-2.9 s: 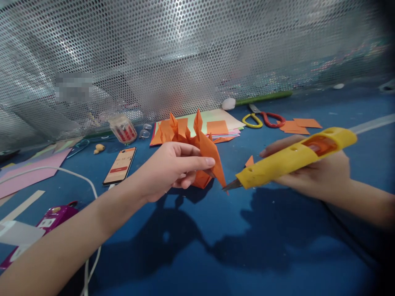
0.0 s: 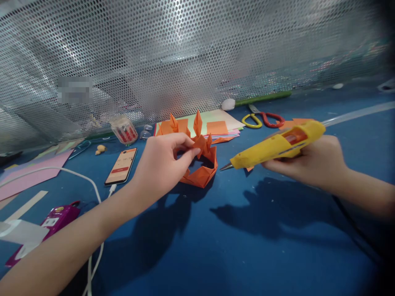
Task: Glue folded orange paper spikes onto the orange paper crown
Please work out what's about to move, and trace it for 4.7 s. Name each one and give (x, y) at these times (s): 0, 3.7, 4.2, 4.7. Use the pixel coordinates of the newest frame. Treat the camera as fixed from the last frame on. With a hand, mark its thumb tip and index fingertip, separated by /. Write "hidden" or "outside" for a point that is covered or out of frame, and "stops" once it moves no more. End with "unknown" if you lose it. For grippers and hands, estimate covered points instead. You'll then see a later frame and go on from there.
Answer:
orange paper crown: (190, 158) (194, 159) (200, 160) (203, 160)
folded orange paper spike: (203, 146) (204, 157) (201, 162) (196, 162)
left hand: (198, 151)/(196, 156) (206, 179)/(204, 179) (196, 181)/(200, 182) (178, 158)/(190, 148)

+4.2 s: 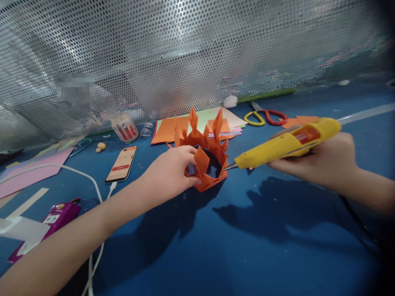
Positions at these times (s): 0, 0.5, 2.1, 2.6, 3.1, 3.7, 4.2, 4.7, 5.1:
yellow hot glue gun: hidden (274, 158) (264, 164) (261, 162) (261, 162) (265, 166) (269, 171) (270, 174) (271, 174)
folded orange paper spike: (202, 160) (197, 160) (194, 158) (194, 158) (194, 159) (196, 163) (197, 159) (198, 163) (193, 159)
left hand: (197, 179)/(201, 181) (179, 156)/(191, 146) (204, 185)/(202, 186) (207, 184)/(205, 184) (207, 184)/(205, 184) (207, 186)/(204, 188) (207, 186)/(204, 187) (203, 187)/(203, 191) (207, 184)/(203, 190)

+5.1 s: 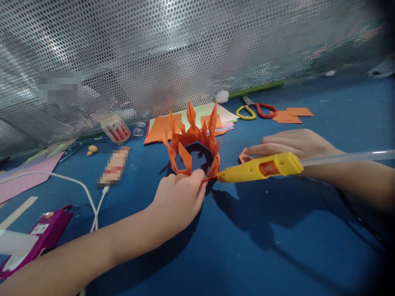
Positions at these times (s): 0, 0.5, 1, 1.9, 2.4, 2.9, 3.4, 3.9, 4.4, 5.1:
yellow hot glue gun: (261, 169) (259, 162) (261, 163) (267, 163) (253, 163) stops
left hand: (199, 182)/(197, 188) (201, 182)/(200, 183) (201, 182)/(200, 186) (201, 182)/(202, 186) (201, 183)/(201, 186) (199, 183)/(200, 189) (198, 185)/(203, 188) (198, 191)/(204, 187) stops
right hand: (262, 163)/(245, 157) (255, 163)/(247, 155) (258, 162)/(250, 155) (269, 166)/(255, 155) (251, 166)/(245, 159) (247, 165)/(243, 159) (246, 166)/(240, 158) stops

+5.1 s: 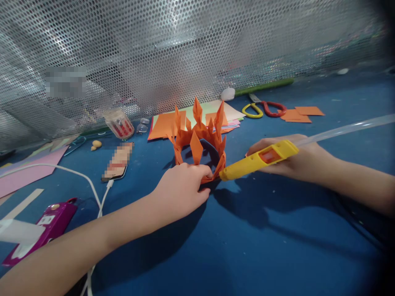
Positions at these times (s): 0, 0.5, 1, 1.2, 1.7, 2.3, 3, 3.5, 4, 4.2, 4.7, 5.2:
yellow hot glue gun: (261, 160) (261, 159) (261, 159) (262, 159) (264, 161) (265, 162) (268, 160) (298, 129) (333, 92) (330, 80) (272, 123) (279, 119)
folded orange paper spike: (196, 148) (196, 148) (197, 148) (197, 148) (196, 149) (196, 149) (193, 148) (192, 148) (181, 140) stops
folded orange paper spike: (249, 154) (249, 154) (249, 154) (249, 154) (249, 154) (249, 154) (249, 154) (249, 154) (249, 154) (249, 154) (249, 161) (245, 169)
left hand: (204, 189)/(209, 183) (204, 189)/(208, 183) (204, 189)/(208, 184) (203, 189)/(208, 184) (203, 189)/(207, 184) (202, 187)/(207, 185) (202, 183)/(210, 186) (201, 182)/(208, 185) (197, 171)/(196, 160) (227, 184)/(208, 177) (242, 215)/(241, 213) (241, 209)/(241, 201)

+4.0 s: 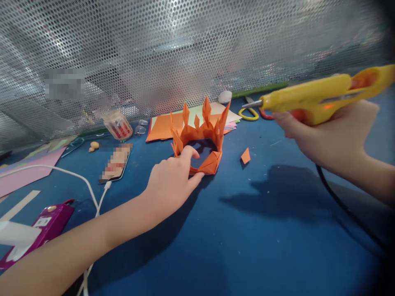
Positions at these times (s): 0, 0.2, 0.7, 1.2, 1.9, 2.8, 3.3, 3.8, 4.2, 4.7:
yellow hot glue gun: (321, 97) (318, 86) (267, 126) (273, 122) (284, 115) (267, 140) (252, 160) (238, 178) (242, 176) (244, 176)
folded orange paper spike: (246, 156) (246, 156) (244, 162) (241, 170) (238, 187) (206, 199) (194, 199) stops
left hand: (195, 173)/(193, 161) (223, 185)/(205, 178) (237, 215)/(236, 213) (236, 209)/(236, 202) (244, 217)/(246, 213) (189, 220)/(202, 215) (176, 218)/(189, 214) (176, 221)/(191, 216) stops
right hand: (273, 111)/(292, 123) (277, 107)/(289, 115) (248, 135)/(245, 131) (254, 129)/(255, 130) (262, 128)/(271, 129) (249, 157)/(268, 164) unknown

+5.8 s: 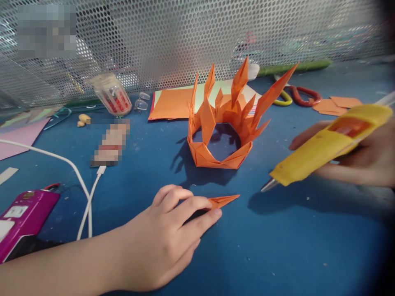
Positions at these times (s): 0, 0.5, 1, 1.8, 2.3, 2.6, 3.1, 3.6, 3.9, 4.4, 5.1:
yellow hot glue gun: (330, 144) (370, 85) (352, 90) (347, 90) (345, 92) (343, 92) (342, 92) stops
folded orange paper spike: (221, 201) (220, 203) (226, 203) (230, 201) (231, 201) (232, 200) (221, 202) (220, 204) (225, 207) stops
left hand: (192, 229)/(220, 217) (196, 231)/(219, 215) (195, 231)/(220, 215) (208, 234)/(227, 212) (210, 235)/(228, 211) (205, 233)/(228, 212) (200, 229)/(225, 210) (200, 231)/(226, 212) (195, 204)/(221, 201) (187, 194)/(216, 193) (165, 162)/(143, 122)
right hand: (302, 166)/(297, 148) (323, 106)/(330, 114) (309, 115)/(324, 122) (306, 116)/(325, 127) (302, 116)/(322, 126) (302, 116)/(322, 127) (302, 116)/(323, 127) (302, 117)/(323, 129) (300, 118)/(321, 130) stops

